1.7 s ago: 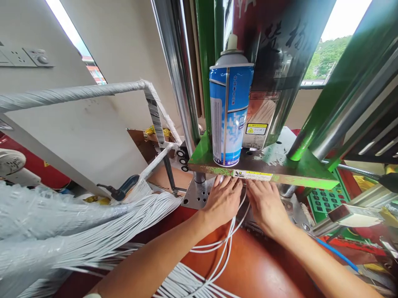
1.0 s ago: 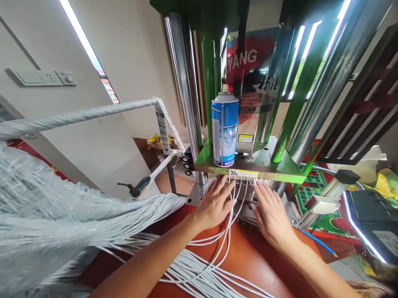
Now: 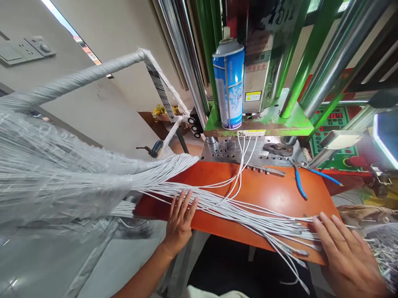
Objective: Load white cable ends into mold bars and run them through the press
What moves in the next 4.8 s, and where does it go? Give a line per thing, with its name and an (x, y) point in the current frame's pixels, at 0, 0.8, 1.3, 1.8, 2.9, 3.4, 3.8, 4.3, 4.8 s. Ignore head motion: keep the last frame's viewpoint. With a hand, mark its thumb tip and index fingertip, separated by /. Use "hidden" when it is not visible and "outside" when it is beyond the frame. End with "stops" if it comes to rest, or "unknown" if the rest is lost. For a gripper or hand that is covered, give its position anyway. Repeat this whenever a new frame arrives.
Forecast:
steel mold bar: (266, 171) (266, 171) (266, 171) (266, 171) (266, 171) (266, 171) (266, 171) (258, 170) (256, 172)
bunch of four white cables: (244, 157) (244, 157) (212, 150) (229, 154) stops
bunch of four white cables: hidden hidden hidden (241, 197) (253, 216) (261, 214) (262, 208) (244, 185) (244, 187)
left hand: (183, 216)/(198, 199) (250, 180)/(248, 183) (208, 166)/(206, 169) (235, 185)/(241, 176) (259, 215)/(251, 226) (275, 213)/(267, 222) (282, 201)/(275, 209) (259, 177)/(253, 186) (260, 179)/(257, 186)

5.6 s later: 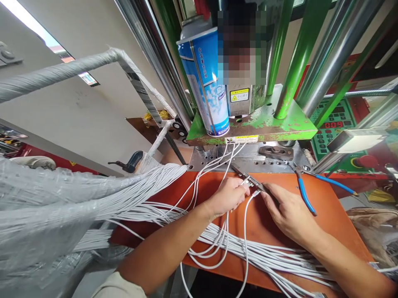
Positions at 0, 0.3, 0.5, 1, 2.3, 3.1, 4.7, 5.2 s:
steel mold bar: (252, 181) (255, 181) (253, 181) (251, 185) (250, 181) (247, 186) (254, 198) (254, 198)
bunch of four white cables: (219, 164) (219, 164) (219, 164) (219, 164) (219, 164) (219, 164) hidden (253, 195)
bunch of four white cables: (236, 199) (237, 198) (236, 198) (237, 202) (235, 203) (235, 208) (240, 212) (240, 212)
left hand: (248, 186)/(248, 194) (249, 188)/(248, 194) (249, 191)/(247, 195) (247, 191)/(248, 200) (230, 172)/(233, 181) (235, 185)/(233, 191) unknown
right hand: (263, 195)/(260, 191) (265, 194)/(261, 189) (263, 196)/(259, 191) (261, 202)/(254, 192) (265, 196)/(262, 189) (261, 203)/(255, 195) (250, 120)/(253, 116) (278, 166)/(275, 166)

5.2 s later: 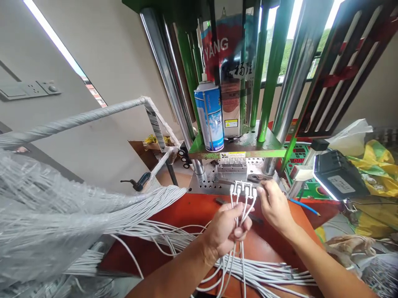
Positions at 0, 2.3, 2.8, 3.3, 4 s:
steel mold bar: (248, 215) (245, 185) hidden hidden hidden
steel mold bar: (245, 185) hidden (242, 198) stops
bunch of four white cables: (235, 261) (240, 208) (230, 171) (233, 174) (229, 200)
left hand: (248, 204)/(252, 211) (248, 246)/(243, 245) (238, 176)/(235, 183) (228, 173)/(233, 169) (230, 172)/(232, 168)

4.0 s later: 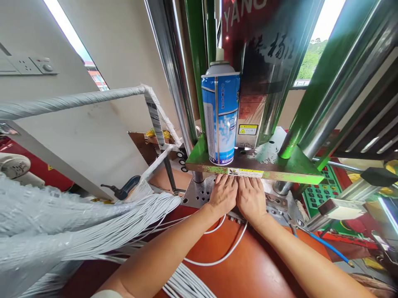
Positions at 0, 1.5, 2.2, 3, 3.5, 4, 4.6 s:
bunch of four white cables: (231, 223) (232, 207) stops
bunch of four white cables: hidden hidden outside outside outside outside (252, 281)
left hand: (235, 188)/(238, 182) outside/(171, 286) outside outside outside outside (276, 274)/(274, 288)
right hand: (239, 187)/(238, 180) outside outside outside outside outside (272, 240)/(263, 231)

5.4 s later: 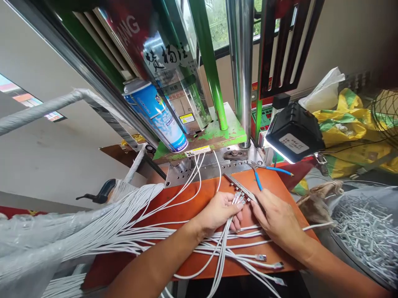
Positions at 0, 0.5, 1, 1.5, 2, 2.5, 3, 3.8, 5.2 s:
steel mold bar: (243, 189) (240, 189) (243, 189) (240, 188) (242, 188) (238, 190) (236, 192) (232, 189) (228, 198)
bunch of four white cables: (231, 214) (231, 214) (229, 211) (228, 210) (227, 212) (226, 214) (225, 214) (226, 214) (228, 222)
left hand: (250, 205)/(244, 212) (250, 205)/(242, 213) (241, 193)/(238, 205) (241, 193)/(234, 209) (228, 185)/(229, 196) (233, 192)/(231, 203) (234, 191)/(232, 203) (223, 192)/(223, 199) (210, 172)/(204, 158)
right hand: (253, 203)/(253, 205) (253, 204)/(252, 205) (254, 202)/(254, 204) (252, 205)/(251, 203) (254, 203)/(253, 201) (252, 208)/(248, 205) (252, 211)/(250, 210) (252, 206)/(248, 201) (228, 152)/(230, 150)

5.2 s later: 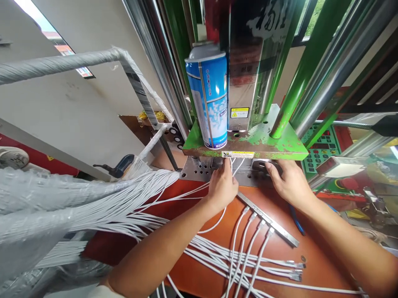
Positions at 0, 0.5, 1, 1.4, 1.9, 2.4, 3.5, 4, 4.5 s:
steel mold bar: hidden hidden hidden (257, 173) (251, 194) (243, 193) (245, 188) stops
bunch of four white cables: (229, 171) (231, 169) (231, 165) (237, 205) (233, 227) (227, 225) (258, 274) (242, 249) hidden
white plastic sprue: hidden hidden hidden (247, 173) (245, 197) (238, 195) (291, 247) (311, 223) hidden
left hand: (235, 179)/(233, 161) (246, 162)/(243, 167) (248, 158)/(242, 161) (245, 196)/(248, 209) (243, 223)/(241, 229) (238, 221)/(235, 228) (256, 291)/outside (238, 256)/(234, 263) (227, 263)/(237, 242)

